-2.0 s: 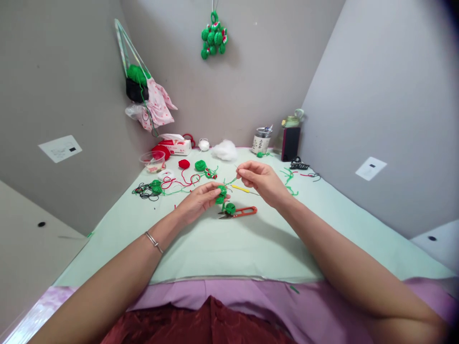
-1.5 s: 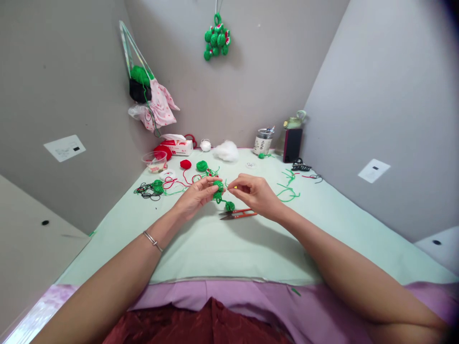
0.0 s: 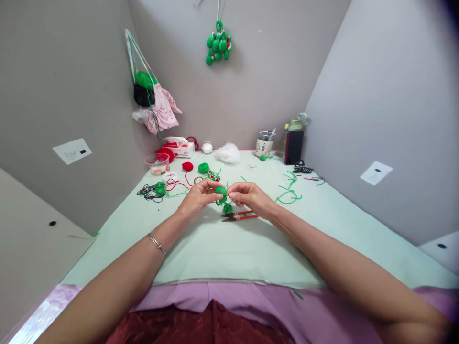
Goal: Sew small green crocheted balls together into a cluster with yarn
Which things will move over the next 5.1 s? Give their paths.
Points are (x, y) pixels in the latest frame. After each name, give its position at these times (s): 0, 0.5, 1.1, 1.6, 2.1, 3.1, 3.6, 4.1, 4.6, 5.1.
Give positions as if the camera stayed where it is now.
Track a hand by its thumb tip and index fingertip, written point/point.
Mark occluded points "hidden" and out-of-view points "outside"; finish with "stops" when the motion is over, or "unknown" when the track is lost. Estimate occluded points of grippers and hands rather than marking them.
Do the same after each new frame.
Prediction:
green crocheted ball cluster: (224, 199) (223, 199) (223, 199) (224, 201) (224, 201) (227, 211) (224, 210) (221, 207) (217, 203) (220, 200)
orange thread snips: (241, 216) (241, 216) (241, 216) (241, 216) (241, 216) (241, 216) (241, 216) (241, 216) (239, 216) (236, 184)
metal sewing needle: (228, 194) (228, 194) (228, 195) (229, 196) hidden hidden (245, 180) hidden hidden hidden
left hand: (225, 197)/(219, 188) (226, 197)/(220, 188) (228, 197)/(220, 189) (228, 198)/(222, 190) (228, 196)/(222, 188) (234, 203)/(231, 203) (229, 198)/(234, 201) (222, 192)/(227, 192) (219, 191)/(220, 179) (222, 194)/(223, 177)
right hand: (229, 196)/(229, 196) (228, 196)/(228, 196) (228, 196)/(229, 195) (227, 195)/(231, 195) (227, 199)/(230, 194) (239, 173)/(247, 179) (250, 173)/(254, 175) (258, 174)/(261, 176) (247, 222)/(240, 215) (239, 188)/(232, 188)

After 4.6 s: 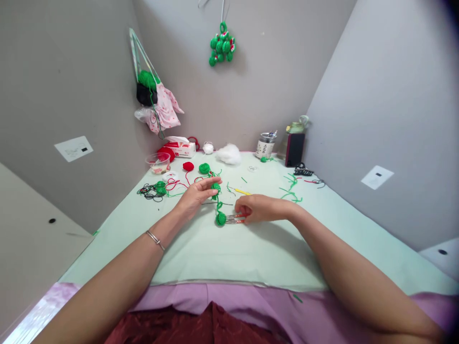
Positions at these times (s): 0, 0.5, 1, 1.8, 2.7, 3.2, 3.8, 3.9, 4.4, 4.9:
green crocheted ball cluster: (218, 204) (220, 201) (223, 203) (220, 208) (219, 214) stops
orange thread snips: (240, 217) (237, 185) (231, 191) (252, 226) stops
small green yarn ball: (161, 186) (161, 186) (161, 186) (161, 186) (160, 188) (160, 188) (206, 202) (212, 204) (196, 172) (145, 175)
small green yarn ball: hidden hidden hidden hidden hidden hidden (225, 198) (231, 200) (249, 193) (242, 202)
left hand: (220, 192)/(221, 180) (222, 195)/(224, 178) (227, 202)/(230, 184) (221, 188)/(222, 179) (182, 180)/(182, 180) (174, 174)/(172, 174) (234, 169)/(234, 172) (238, 167)/(238, 170) (182, 132)/(184, 134) (246, 191)/(247, 178)
right hand: (248, 223)/(240, 217) (240, 189)/(232, 189) (232, 193)/(228, 201) (228, 210)/(227, 208) (233, 200)/(232, 205) (248, 177)/(249, 182) (229, 196)/(224, 188) (229, 196)/(226, 195) (243, 177)/(240, 184) (239, 183)/(237, 188)

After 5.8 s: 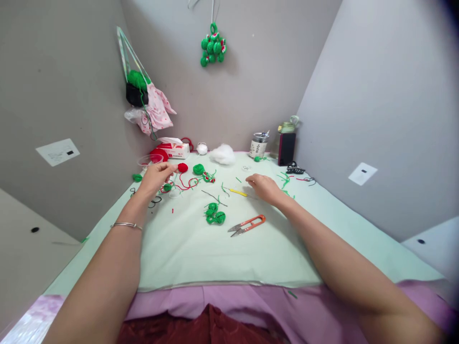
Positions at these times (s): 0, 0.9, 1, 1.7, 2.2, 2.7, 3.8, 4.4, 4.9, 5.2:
small red, white and green crocheted piece: (211, 179) (211, 179) (211, 179) (211, 178) (213, 192) hidden hidden hidden hidden hidden
left hand: (179, 167)/(176, 173) (185, 175)/(188, 174) (190, 179)/(195, 174) (214, 179)/(217, 179) (217, 185)/(218, 184) (214, 192)/(224, 190) (227, 188)/(230, 179) stops

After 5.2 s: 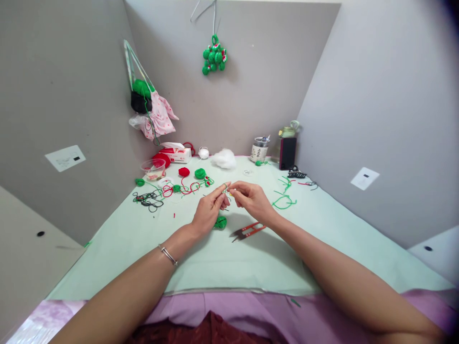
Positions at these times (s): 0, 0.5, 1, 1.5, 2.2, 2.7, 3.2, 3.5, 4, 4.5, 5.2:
metal sewing needle: (228, 188) (228, 191) (227, 190) (228, 191) (227, 193) (226, 194) (225, 196) (226, 194) (227, 193) (235, 184) (237, 183)
left hand: (227, 194)/(231, 184) (226, 195)/(231, 185) (227, 196)/(232, 186) (225, 199)/(230, 188) (224, 202)/(230, 196) (222, 197)/(224, 196) (223, 195)/(222, 195) (220, 195)/(217, 196) (218, 189)/(216, 189) (231, 200)/(233, 199) (233, 203)/(232, 203)
right hand: (231, 191)/(227, 194) (230, 193)/(226, 195) (231, 192)/(227, 196) (230, 193)/(227, 198) (228, 196)/(229, 201) (229, 196)/(227, 200) (228, 199)/(225, 201) (230, 197)/(228, 199) (230, 196)/(228, 199) (235, 182)/(237, 186) (244, 174)/(247, 179)

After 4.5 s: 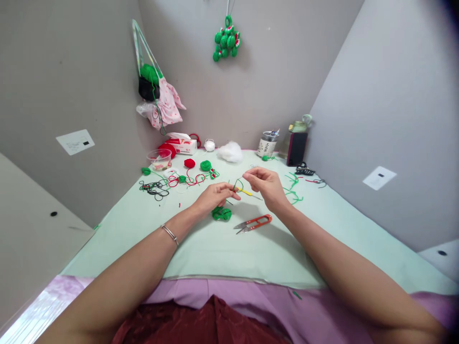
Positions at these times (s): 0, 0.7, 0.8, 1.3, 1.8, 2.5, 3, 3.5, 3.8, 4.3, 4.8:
green crocheted ball cluster: (221, 213) (221, 213) (221, 213) (224, 206) (226, 190) (228, 188) (232, 194) (229, 198) (229, 195) (232, 197) (229, 194)
small red, white and green crocheted piece: (235, 194) (236, 195) (237, 196) (240, 191) (242, 210) (242, 210) (240, 212) (239, 210) (240, 209) (240, 209) (240, 204)
left hand: (237, 193)/(239, 192) (240, 195)/(238, 196) (236, 190)/(236, 187) (226, 200)/(225, 195) (229, 182)/(224, 180) (225, 179)/(224, 176) (205, 169)/(204, 164) (229, 187)/(229, 189) (225, 181)/(225, 182) (233, 194)/(233, 195) (230, 184)/(232, 188)
right hand: (244, 175)/(245, 179) (254, 166)/(255, 171) (253, 166)/(255, 172) (248, 174)/(247, 169) (234, 191)/(227, 191) (228, 200)/(230, 202) (236, 190)/(234, 192) (235, 195)/(232, 197) (234, 194)/(232, 197) (239, 186)/(233, 186) (241, 179)/(241, 180)

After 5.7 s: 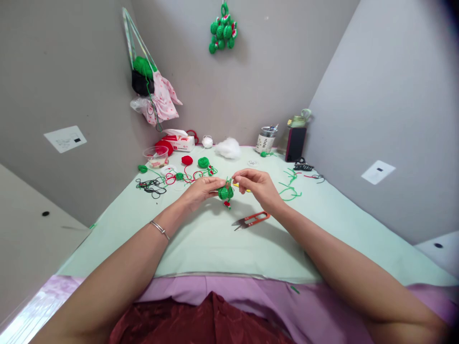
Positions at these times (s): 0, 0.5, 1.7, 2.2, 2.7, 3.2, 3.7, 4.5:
small red, white and green crocheted piece: (227, 204) (227, 204) (227, 204) (226, 204) (225, 204) (220, 197) (222, 213) (222, 203)
left hand: (228, 182)/(229, 187) (228, 182)/(230, 186) (229, 183)/(230, 187) (228, 182)/(230, 185) (226, 180)/(226, 184) (226, 178)/(224, 183) (232, 193)/(232, 198) (229, 182)/(226, 188)
right hand: (235, 177)/(234, 180) (234, 181)/(232, 182) (234, 181)/(231, 182) (234, 181)/(230, 181) (234, 180)/(233, 191) (236, 176)/(232, 182) (232, 189)/(224, 191) (228, 188)/(231, 193)

